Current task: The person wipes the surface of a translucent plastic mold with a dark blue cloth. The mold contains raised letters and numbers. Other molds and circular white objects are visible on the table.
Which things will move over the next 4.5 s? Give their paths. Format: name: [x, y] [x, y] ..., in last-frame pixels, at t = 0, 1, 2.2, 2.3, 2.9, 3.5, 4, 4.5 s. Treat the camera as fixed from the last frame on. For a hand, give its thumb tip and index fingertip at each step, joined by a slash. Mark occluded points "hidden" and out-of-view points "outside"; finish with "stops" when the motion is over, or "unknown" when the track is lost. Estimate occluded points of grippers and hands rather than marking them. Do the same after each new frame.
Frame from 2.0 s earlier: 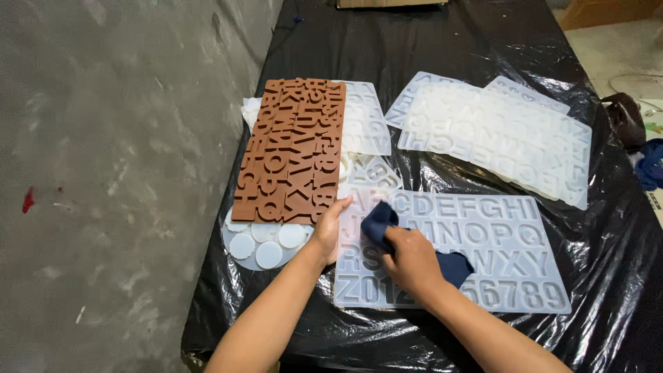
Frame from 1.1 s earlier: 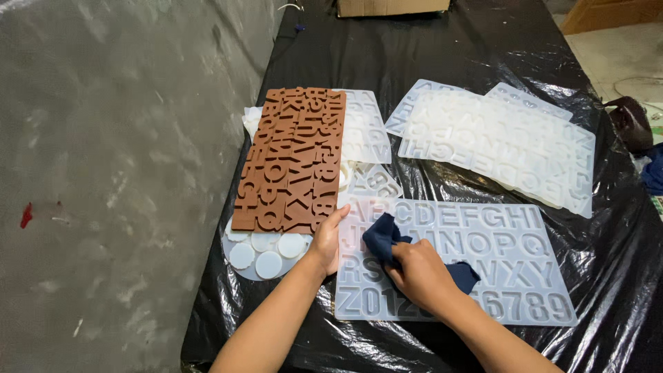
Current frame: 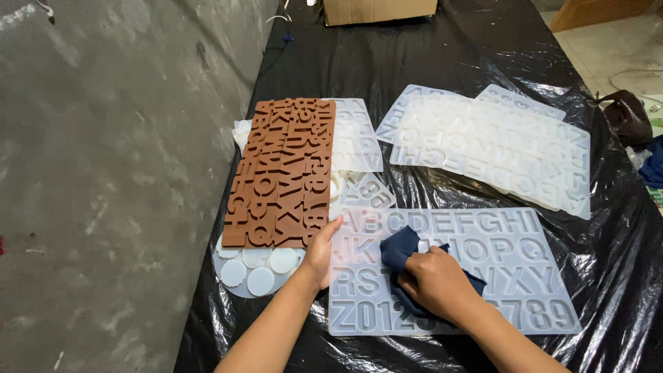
dark blue cloth: [404, 255] [406, 251] [426, 251] [423, 253] [428, 265] [438, 264] [450, 268] [439, 271]
right hand: [404, 277]/[416, 279] [407, 275]/[411, 270] [428, 267]/[431, 262] [416, 268]/[437, 271] [420, 266]/[420, 260] [441, 282]/[444, 280] [449, 255]/[444, 246] [444, 267]/[433, 254]

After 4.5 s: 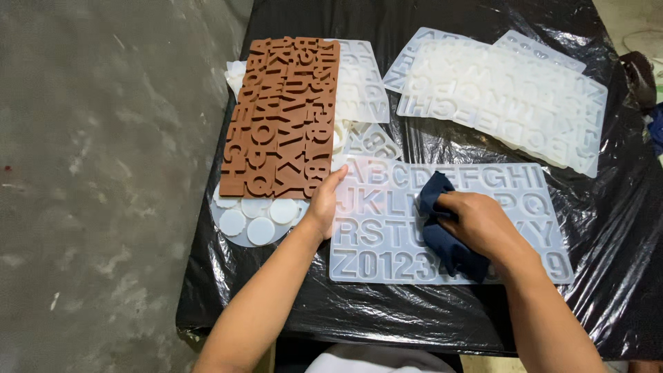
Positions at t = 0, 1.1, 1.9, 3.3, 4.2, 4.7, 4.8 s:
dark blue cloth: [440, 226] [442, 227] [580, 248] [487, 225] [475, 240] stops
left hand: [350, 167]/[366, 174] [350, 164]/[365, 170] [346, 167]/[364, 171] [349, 165]/[361, 175] [358, 180]/[358, 178] stops
right hand: [445, 222]/[436, 209] [447, 220]/[442, 201] [592, 238]/[586, 202] [469, 207]/[482, 208] [449, 225]/[470, 224] [450, 224]/[463, 218] [448, 223]/[458, 218]

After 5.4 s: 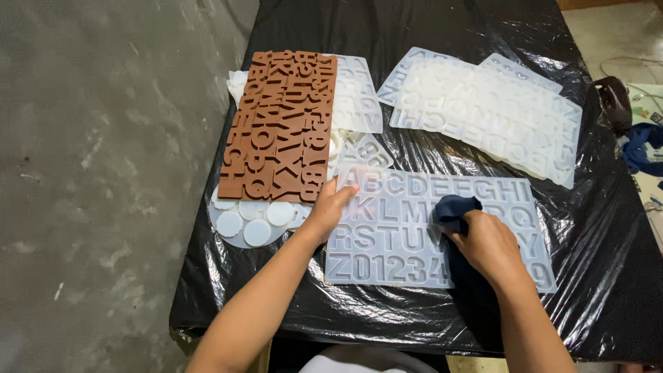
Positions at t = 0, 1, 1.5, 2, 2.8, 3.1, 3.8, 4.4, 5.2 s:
dark blue cloth: [458, 233] [451, 229] [444, 239] [442, 244] [433, 240] [441, 241] [448, 241] [456, 246] [467, 239]
translucent alphabet and number mold: [437, 227] [438, 229] [438, 231] [439, 231] [423, 216] stops
left hand: [358, 185]/[360, 185] [359, 185]/[361, 183] [355, 183]/[358, 183] [355, 188]/[359, 187] [341, 191]/[345, 170] [343, 194]/[345, 170] stops
right hand: [454, 235]/[465, 235] [465, 227]/[462, 220] [441, 232]/[441, 224] [441, 229]/[446, 234] [436, 228]/[437, 226] [445, 229]/[440, 225] [447, 224]/[447, 212] [455, 225]/[466, 219] [467, 208]/[473, 207]

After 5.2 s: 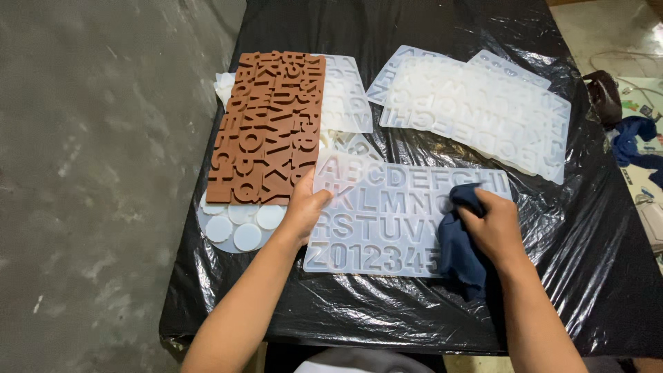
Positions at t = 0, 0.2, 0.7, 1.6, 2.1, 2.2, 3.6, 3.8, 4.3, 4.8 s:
dark blue cloth: [459, 238] [452, 238] [447, 239] [442, 237] [444, 240] [446, 241] [453, 242] [451, 240] [451, 243] [461, 246]
right hand: [458, 207]/[464, 206] [450, 218]/[459, 212] [449, 220]/[460, 214] [444, 220]/[454, 219] [447, 222]/[450, 212] [451, 223]/[451, 209] [455, 218]/[467, 215] [453, 219]/[466, 220] [450, 217]/[466, 217] [464, 220]/[470, 208]

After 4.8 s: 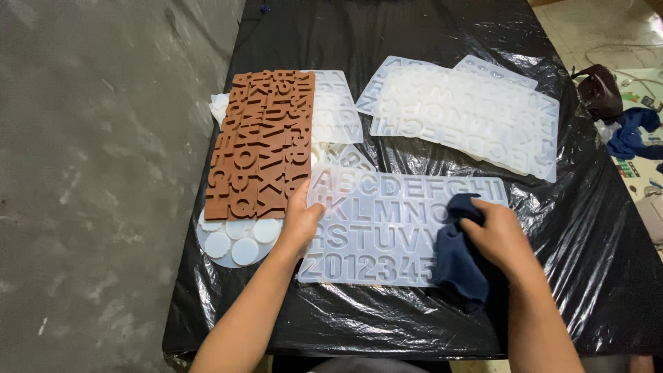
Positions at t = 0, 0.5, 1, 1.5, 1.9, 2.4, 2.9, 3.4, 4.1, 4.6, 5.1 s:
dark blue cloth: [456, 249] [475, 255] [471, 255] [472, 253] [470, 254] [476, 256] [487, 263] [482, 259] [496, 258] [489, 259] [487, 259]
right hand: [457, 222]/[463, 209] [479, 235]/[484, 231] [474, 230]/[478, 214] [474, 234]/[480, 228] [469, 231]/[471, 216] [477, 224]/[464, 217] [492, 237]/[498, 229] [479, 225]/[495, 229] [521, 223]/[522, 219] [485, 220]/[515, 225] [484, 222]/[507, 227]

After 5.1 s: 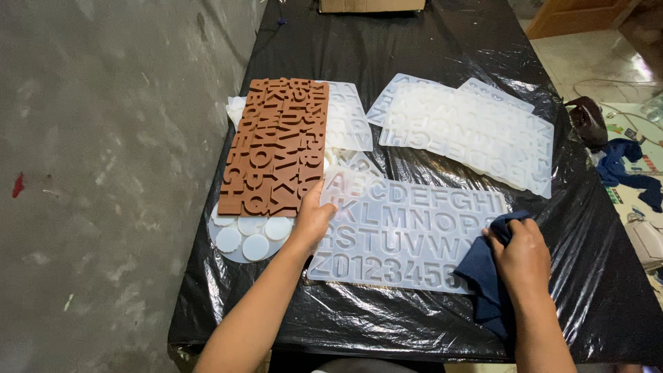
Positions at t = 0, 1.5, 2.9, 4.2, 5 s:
dark blue cloth: [487, 267] [528, 276] [371, 234] [378, 242] [377, 241]
left hand: [333, 209]/[340, 182] [333, 202]/[336, 181] [334, 187]/[350, 181] [335, 194]/[340, 174] [332, 192]/[340, 173]
right hand: [485, 232]/[506, 238] [569, 241]/[573, 238] [345, 242]/[348, 235] [345, 241]/[341, 240] [348, 238]/[345, 234]

